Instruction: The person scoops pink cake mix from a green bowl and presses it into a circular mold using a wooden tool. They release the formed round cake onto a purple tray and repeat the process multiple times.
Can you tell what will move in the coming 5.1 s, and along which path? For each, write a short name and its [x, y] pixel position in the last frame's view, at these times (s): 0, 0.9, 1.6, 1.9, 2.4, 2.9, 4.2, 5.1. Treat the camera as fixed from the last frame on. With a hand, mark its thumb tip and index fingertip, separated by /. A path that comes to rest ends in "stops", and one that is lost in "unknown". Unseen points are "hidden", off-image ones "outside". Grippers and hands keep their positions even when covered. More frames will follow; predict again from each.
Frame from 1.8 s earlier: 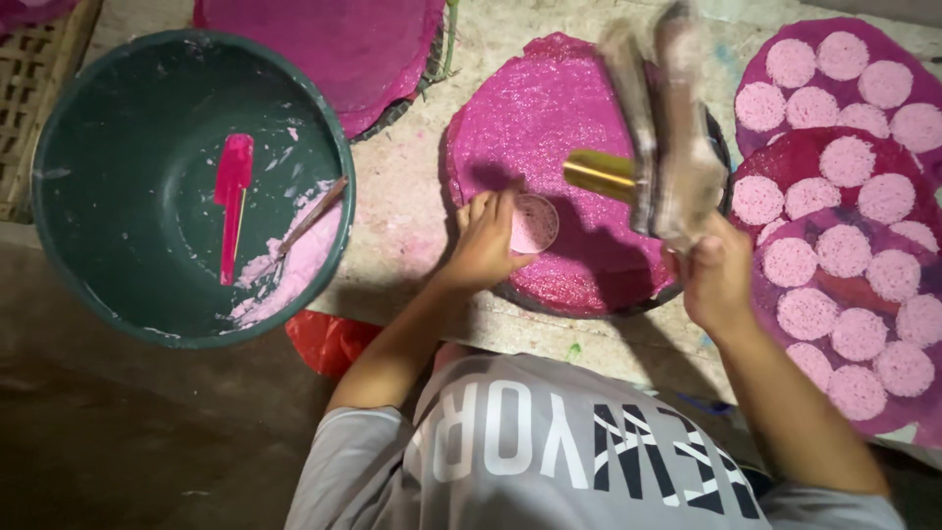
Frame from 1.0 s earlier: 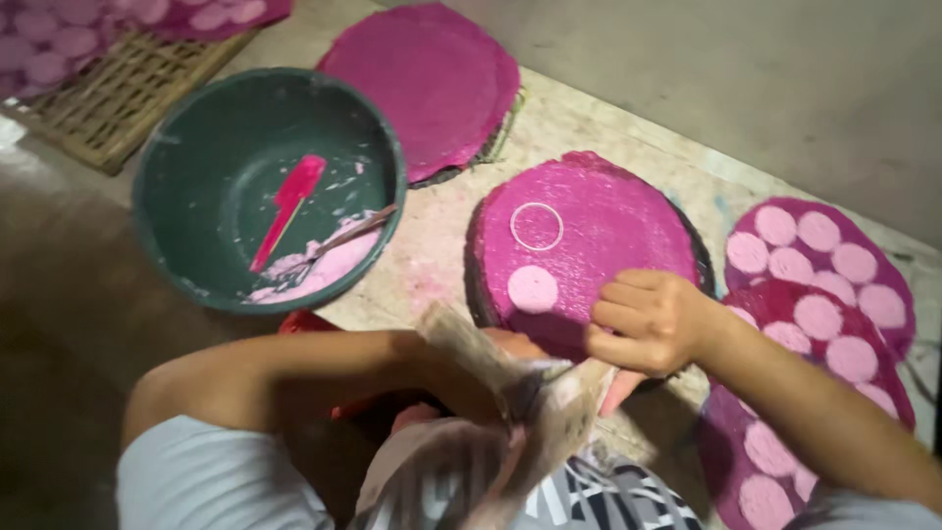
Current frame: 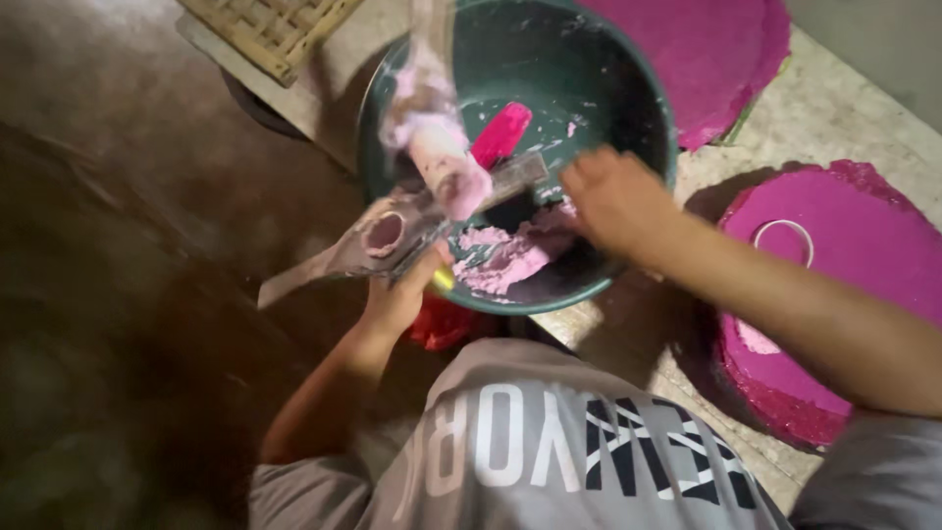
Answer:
wooden dough press with brass nozzle: [409, 213] [442, 240] [462, 208] [459, 202] [461, 194] [445, 188] [430, 145] [482, 168]
wooden scooping stick: [564, 247] [541, 253] [655, 145] [607, 203] [615, 221] [683, 207] [531, 240] [625, 188]
left hand: [439, 250]/[446, 249] [466, 236]/[452, 203] [470, 223]/[460, 169] [479, 219]/[480, 183] [460, 203]/[459, 168] [461, 208]/[456, 180] [449, 150]/[430, 120] [464, 166]/[461, 108]
right hand: [575, 213]/[566, 175] [568, 279]/[565, 267] [623, 182]/[613, 171] [539, 238]/[534, 217] [543, 238]/[536, 219] [629, 239]/[615, 226] [528, 239]/[509, 184] [583, 200]/[577, 190]

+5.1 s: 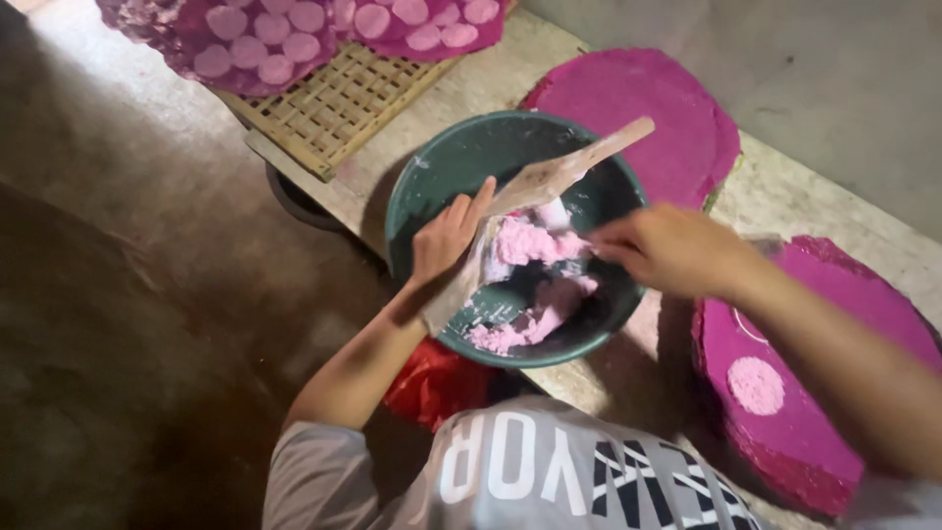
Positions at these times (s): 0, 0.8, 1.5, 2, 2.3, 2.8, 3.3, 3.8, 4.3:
wooden dough press with brass nozzle: [500, 236] [510, 268] [472, 259] [491, 256] [457, 226] [460, 210] [475, 203] [438, 193] [766, 421]
wooden scooping stick: [633, 244] [635, 265] [704, 287] [607, 268] [664, 275] [561, 308] [563, 305] [600, 308] [590, 316]
left hand: [484, 235]/[480, 186] [535, 298]/[522, 258] [490, 258]/[489, 236] [504, 278]/[498, 238] [479, 240]/[473, 219] [481, 224]/[464, 188] [494, 207]/[469, 150] [462, 230]/[465, 214] [696, 436]/[711, 407]
right hand: [595, 257]/[589, 249] [556, 269]/[556, 257] [627, 316]/[609, 284] [545, 293]/[540, 272] [630, 295]/[597, 262] [571, 322]/[554, 293] [569, 308]/[557, 285] [606, 327]/[595, 297] outside

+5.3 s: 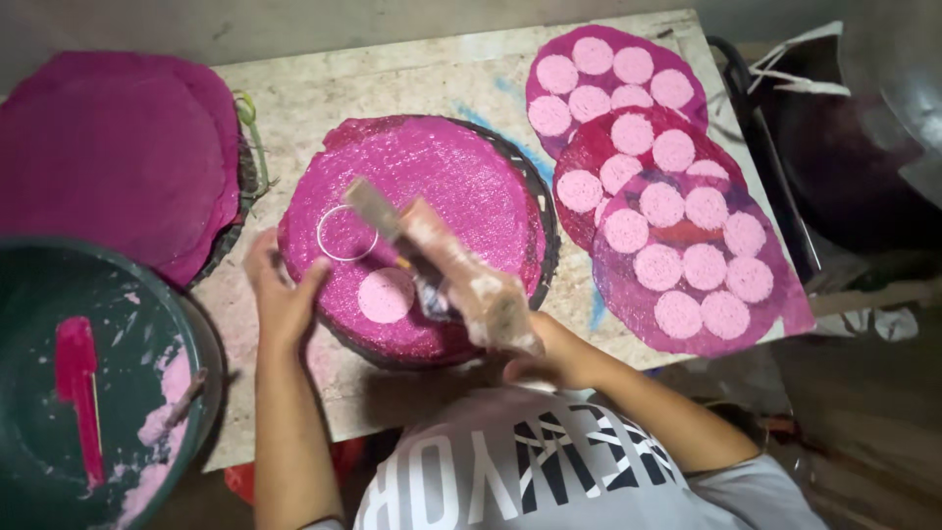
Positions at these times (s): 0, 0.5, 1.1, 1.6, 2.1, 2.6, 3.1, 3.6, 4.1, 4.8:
wooden dough press with brass nozzle: [471, 294] [544, 242] [536, 241] [515, 242] [425, 310] [389, 259] [396, 246] [391, 262] [394, 245] [488, 214]
white ring mold: [347, 233] [347, 233] [377, 271] [381, 280] [381, 288] [381, 288] [381, 288] [381, 288] [381, 288] [391, 287]
round woven tray lined with purple mesh: [417, 240] [428, 215] [416, 227] stops
left hand: [327, 270]/[295, 236] [354, 299]/[318, 282] [396, 303]/[353, 233] [400, 314]/[358, 244] [281, 267]/[326, 208] [249, 242]/[258, 228] [283, 218]/[295, 217] [270, 220]/[280, 223] [269, 210]/[285, 203] [408, 317]/[370, 246]
right hand: [515, 375]/[488, 339] [573, 314]/[528, 288] [558, 312]/[512, 277] [542, 310]/[496, 282] [500, 294]/[484, 341] [436, 251]/[480, 300] [435, 247]/[477, 280] [433, 261]/[473, 302] [437, 246]/[474, 280] [536, 250]/[489, 254]

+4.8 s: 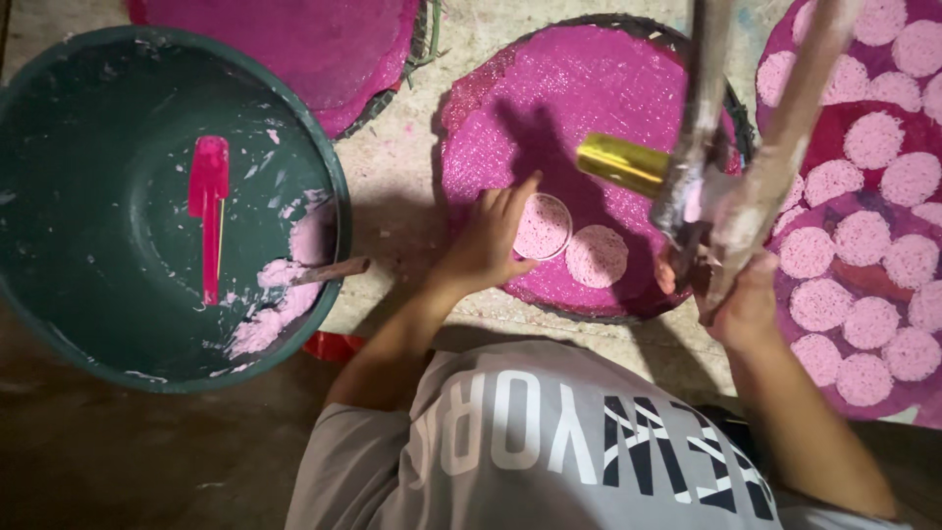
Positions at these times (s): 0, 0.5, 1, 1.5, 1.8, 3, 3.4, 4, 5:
wooden dough press with brass nozzle: [714, 191] [692, 191] [519, 132] [521, 133] [499, 122] [542, 97] [599, 108] [707, 162] outside
white ring mold: [540, 227] [503, 160] [503, 168] [503, 168] [503, 168] [503, 168] [504, 163] [518, 132] [523, 112]
left hand: [540, 262]/[533, 172] [516, 189]/[489, 114] [360, 61]/[407, 80] [389, 75]/[420, 95] [361, 50]/[396, 74] [447, 100]/[482, 102] [478, 188]/[476, 115] [520, 178]/[511, 64] [401, 488]/[422, 467]
right hand: [774, 264]/[681, 235] [771, 259]/[660, 242] [576, 136]/[598, 196] [566, 130]/[602, 172] [547, 128]/[572, 156] [595, 108]/[602, 149] [653, 142]/[614, 177] [742, 230]/[674, 228] outside/[551, 526]

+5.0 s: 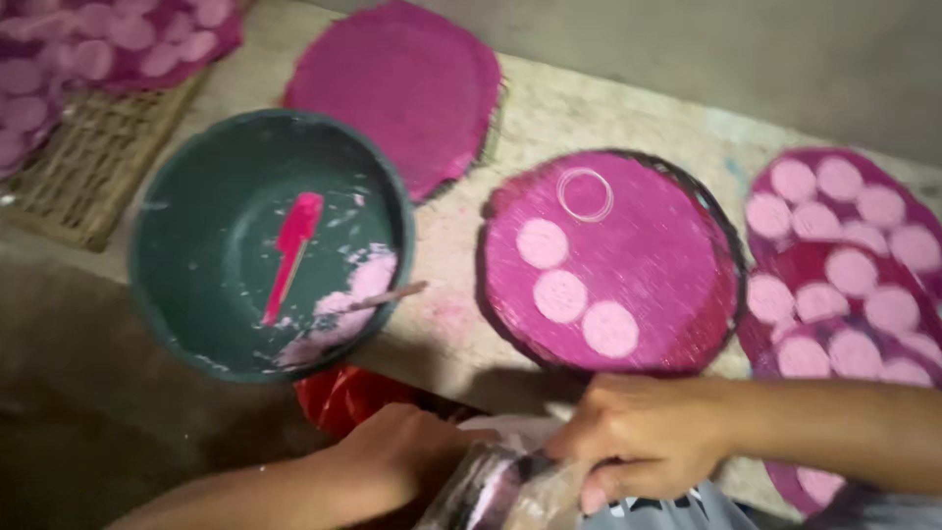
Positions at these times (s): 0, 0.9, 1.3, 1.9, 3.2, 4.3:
wooden dough press with brass nozzle: [508, 493] [193, 274] [278, 268] [302, 261] [179, 250] [194, 245]
wooden scooping stick: [380, 299] [407, 256] [423, 216] [415, 240] [364, 293] [346, 286]
left hand: [456, 461]/[472, 455] [205, 279]/[184, 265] [289, 280]/[243, 225] [314, 287]/[286, 230] [231, 271]/[215, 250] [237, 252]/[165, 215]
right hand: [594, 506]/[599, 475] [404, 279]/[404, 266] [383, 245]/[383, 235] [369, 282]/[350, 265] [372, 289]/[385, 315] [348, 276]/[306, 256]

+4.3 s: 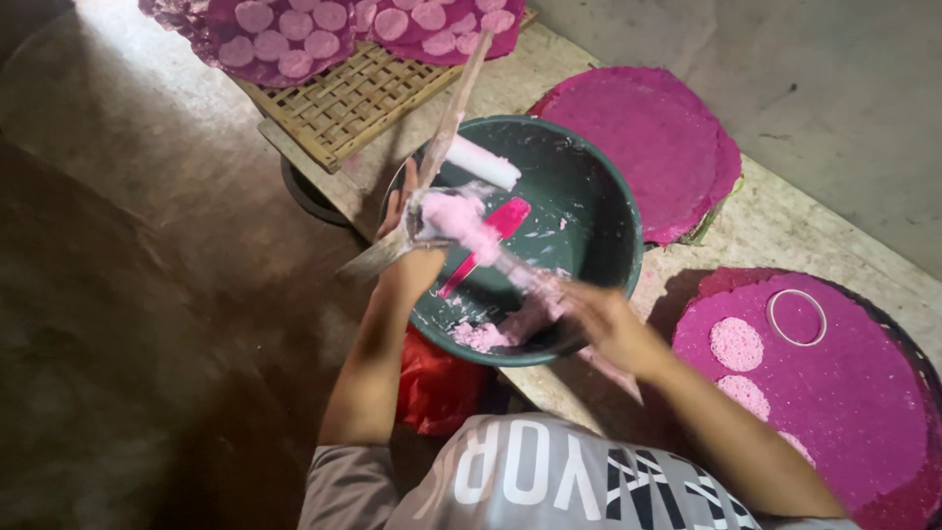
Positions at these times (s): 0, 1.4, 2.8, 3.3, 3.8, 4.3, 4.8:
wooden dough press with brass nozzle: [434, 209] [489, 264] [453, 222] [430, 189] [663, 378] [771, 486] [920, 510]
wooden scooping stick: [556, 302] [649, 274] [564, 293] [569, 315] [570, 300] stops
round woven tray lined with purple mesh: [812, 397] [812, 397] [812, 397] [812, 397] [812, 397] [812, 397] [785, 396]
left hand: [460, 229]/[430, 176] [496, 282]/[501, 243] [475, 230]/[462, 195] [454, 228]/[451, 209] [611, 410]/[635, 383] [728, 512]/[761, 493] [741, 301]/[748, 273]
right hand: [565, 294]/[543, 262] [601, 306]/[583, 280] [565, 302]/[547, 266] [575, 330]/[566, 284] [814, 385]/[801, 301] outside/[938, 495] outside

